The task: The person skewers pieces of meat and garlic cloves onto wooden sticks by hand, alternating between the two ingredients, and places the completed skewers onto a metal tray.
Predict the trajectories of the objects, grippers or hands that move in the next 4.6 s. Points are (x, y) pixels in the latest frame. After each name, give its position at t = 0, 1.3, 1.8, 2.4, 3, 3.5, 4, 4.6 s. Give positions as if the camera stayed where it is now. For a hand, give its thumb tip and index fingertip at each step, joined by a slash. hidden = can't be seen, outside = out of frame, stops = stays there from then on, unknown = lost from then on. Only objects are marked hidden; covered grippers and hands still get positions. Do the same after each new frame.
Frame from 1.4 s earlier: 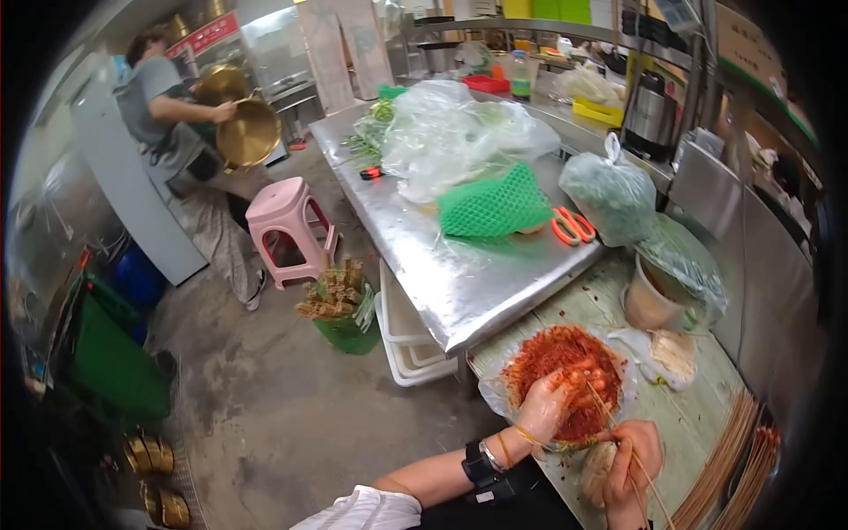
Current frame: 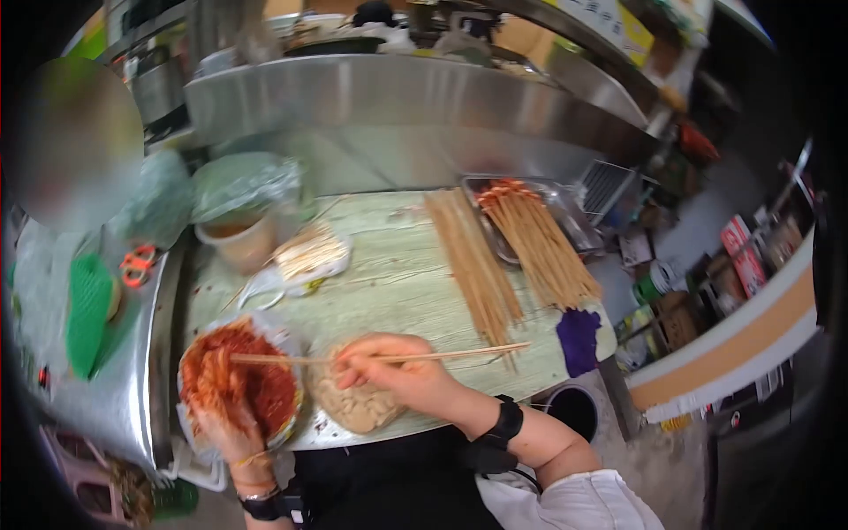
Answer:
pair of wooden skewers: hidden hidden hidden hidden (462, 317) (468, 336) (483, 335) (454, 310)
handful of red marinated meat: (219, 371) (224, 384) (235, 368) (233, 382) (232, 398) (215, 383) (198, 368) (230, 384)
left hand: (204, 385)/(194, 361) (215, 386)/(207, 366) (233, 381)/(224, 367) (224, 390)/(218, 371) (237, 401)/(232, 393) (261, 381)/(257, 382) (206, 363)/(209, 351) (242, 379)/(234, 365)
right hand: (365, 362)/(351, 362) (484, 276)/(488, 281) (478, 281)/(483, 270) (488, 250)/(487, 252) (426, 311)/(414, 316) (470, 316)/(446, 331) (462, 320)/(436, 339) (388, 342)/(380, 360)

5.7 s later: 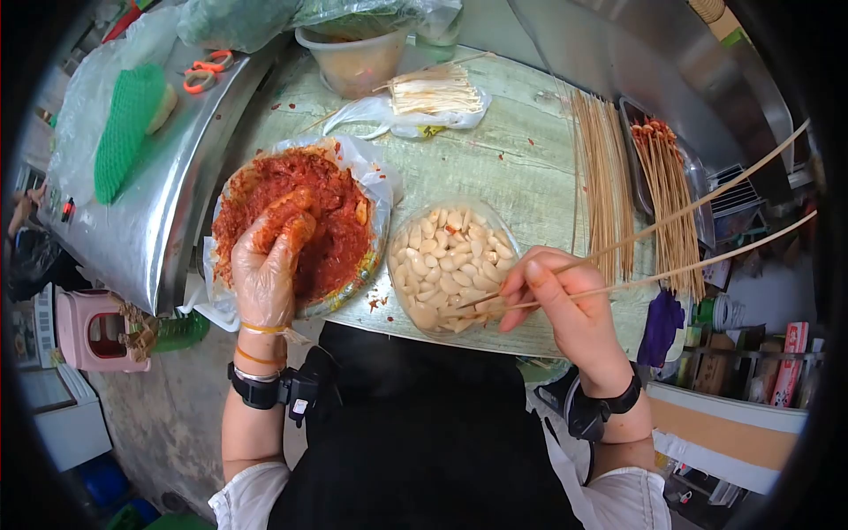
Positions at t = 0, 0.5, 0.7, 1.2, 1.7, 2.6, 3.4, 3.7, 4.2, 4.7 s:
pair of wooden skewers: (629, 262) (509, 154) (447, 160) (451, 166) (570, 214) (551, 227) (551, 302) (532, 381) (523, 396) (386, 385)
handful of red marinated meat: (289, 220) (317, 260) (320, 277) (324, 280) (316, 280) (314, 293) (309, 267) (304, 260) (298, 268) (264, 263)
peeled garlic clove: hidden (322, 239) (291, 266) (302, 270) (302, 262) (298, 289) hidden hidden hidden hidden
left hand: (296, 225)/(304, 206) (272, 231)/(322, 211) (257, 236)/(329, 221) (265, 249)/(326, 227) (266, 259)/(317, 234) (267, 275)/(328, 242) (263, 253)/(282, 219) (257, 251)/(277, 215) (251, 266)/(277, 229) (243, 260)/(252, 230)
right hand: (531, 266)/(508, 289) (459, 131)/(420, 176) (402, 150)/(374, 195) (406, 160)/(381, 202) (423, 199)/(393, 232) (378, 239)/(363, 267) (417, 250)/(386, 265) (395, 317)/(372, 308) (383, 331)/(363, 319) (316, 352)/(306, 326)

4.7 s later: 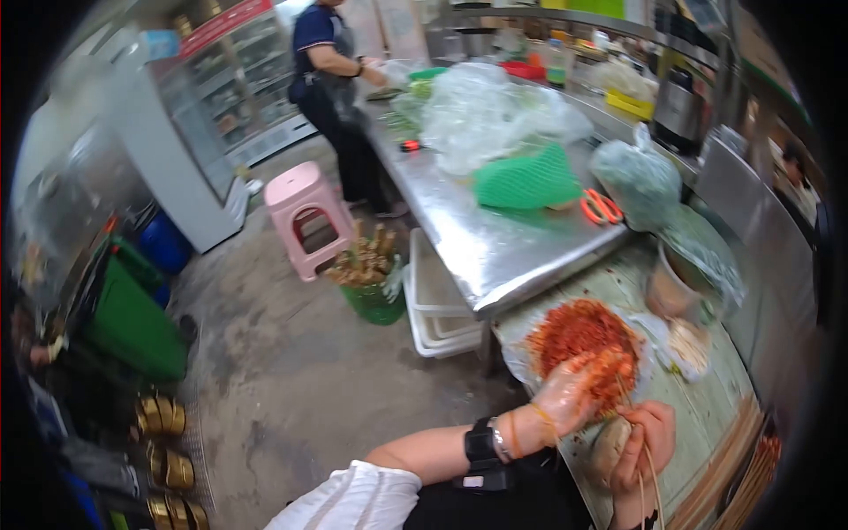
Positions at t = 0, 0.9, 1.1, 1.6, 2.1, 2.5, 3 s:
pair of wooden skewers: (643, 457) (611, 421) (612, 419) (617, 413) (606, 411) (617, 403) (621, 387)
handful of red marinated meat: (606, 371) (589, 345) (589, 344) (592, 344) (591, 342) (595, 333) (592, 332)
left hand: (599, 360)/(614, 351) (581, 346)/(588, 338) (581, 345)/(585, 335) (585, 347)/(589, 336) (588, 346)/(593, 329) (588, 333)/(587, 318) (589, 335)/(587, 317)
right hand: (635, 426)/(630, 415) (604, 386)/(597, 390) (600, 381)/(595, 383) (598, 380)/(597, 375) (606, 398)/(612, 376) (620, 405)/(625, 393) (649, 414)/(648, 400)

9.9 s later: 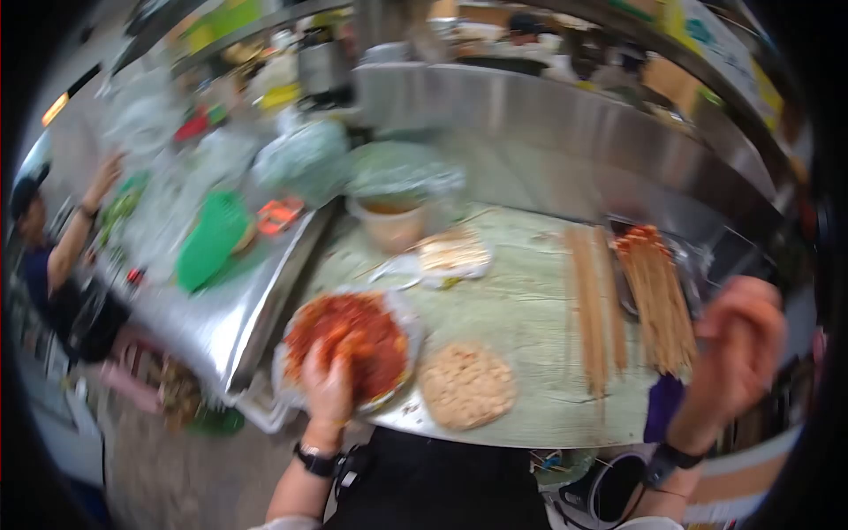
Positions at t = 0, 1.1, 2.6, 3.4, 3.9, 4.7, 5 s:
pair of wooden skewers: hidden hidden (625, 367) (565, 374) (571, 374) (587, 385) (603, 375)
handful of red marinated meat: (342, 347) (333, 348) (307, 338) (326, 355) (332, 355) (342, 355) (347, 351)
left hand: (342, 353)/(345, 336) (341, 349)/(344, 334) (308, 343)/(308, 325) (336, 361)/(324, 361) (356, 367)/(351, 364) (345, 346)/(349, 345) (354, 347)/(353, 340)
right hand: (730, 333)/(739, 311) (749, 476)/(777, 427) (667, 345)/(661, 336) (534, 357)/(523, 373) (560, 354)/(541, 370) (559, 359)/(541, 371) (571, 352)/(551, 362)

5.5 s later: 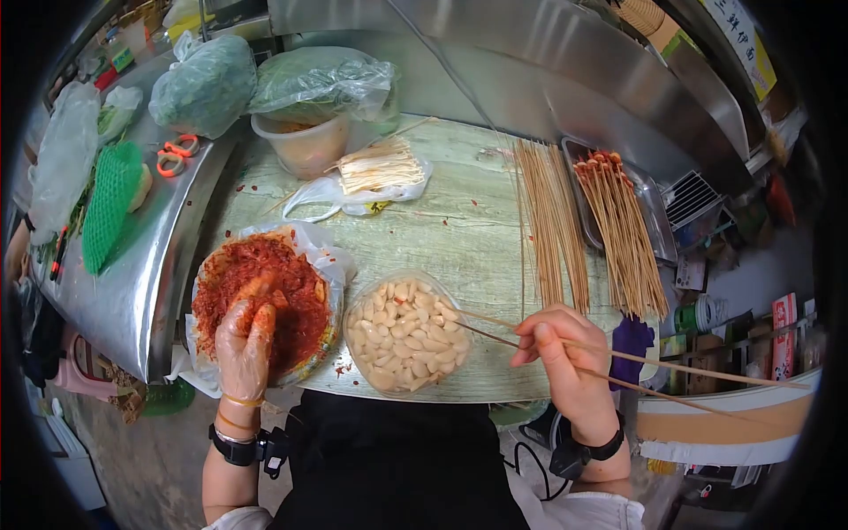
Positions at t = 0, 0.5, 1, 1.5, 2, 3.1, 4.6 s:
pair of wooden skewers: (612, 367) (551, 292) (397, 250) (460, 354) (468, 393) (430, 428) (444, 408)
handful of red marinated meat: (261, 302) (275, 321) (283, 345) (266, 324) (271, 325) (266, 327) (277, 328)
left hand: (264, 307)/(272, 299) (283, 317)/(288, 303) (288, 364)/(297, 323) (246, 317)/(263, 295) (249, 325)/(261, 300) (253, 332)/(267, 300) (265, 329)/(270, 299)
right hand: (543, 325)/(526, 335) (546, 266)/(522, 290) (391, 226)/(377, 258) (427, 321)/(398, 333) (403, 368)/(382, 366) (367, 406)/(354, 388) (398, 394)/(378, 373)

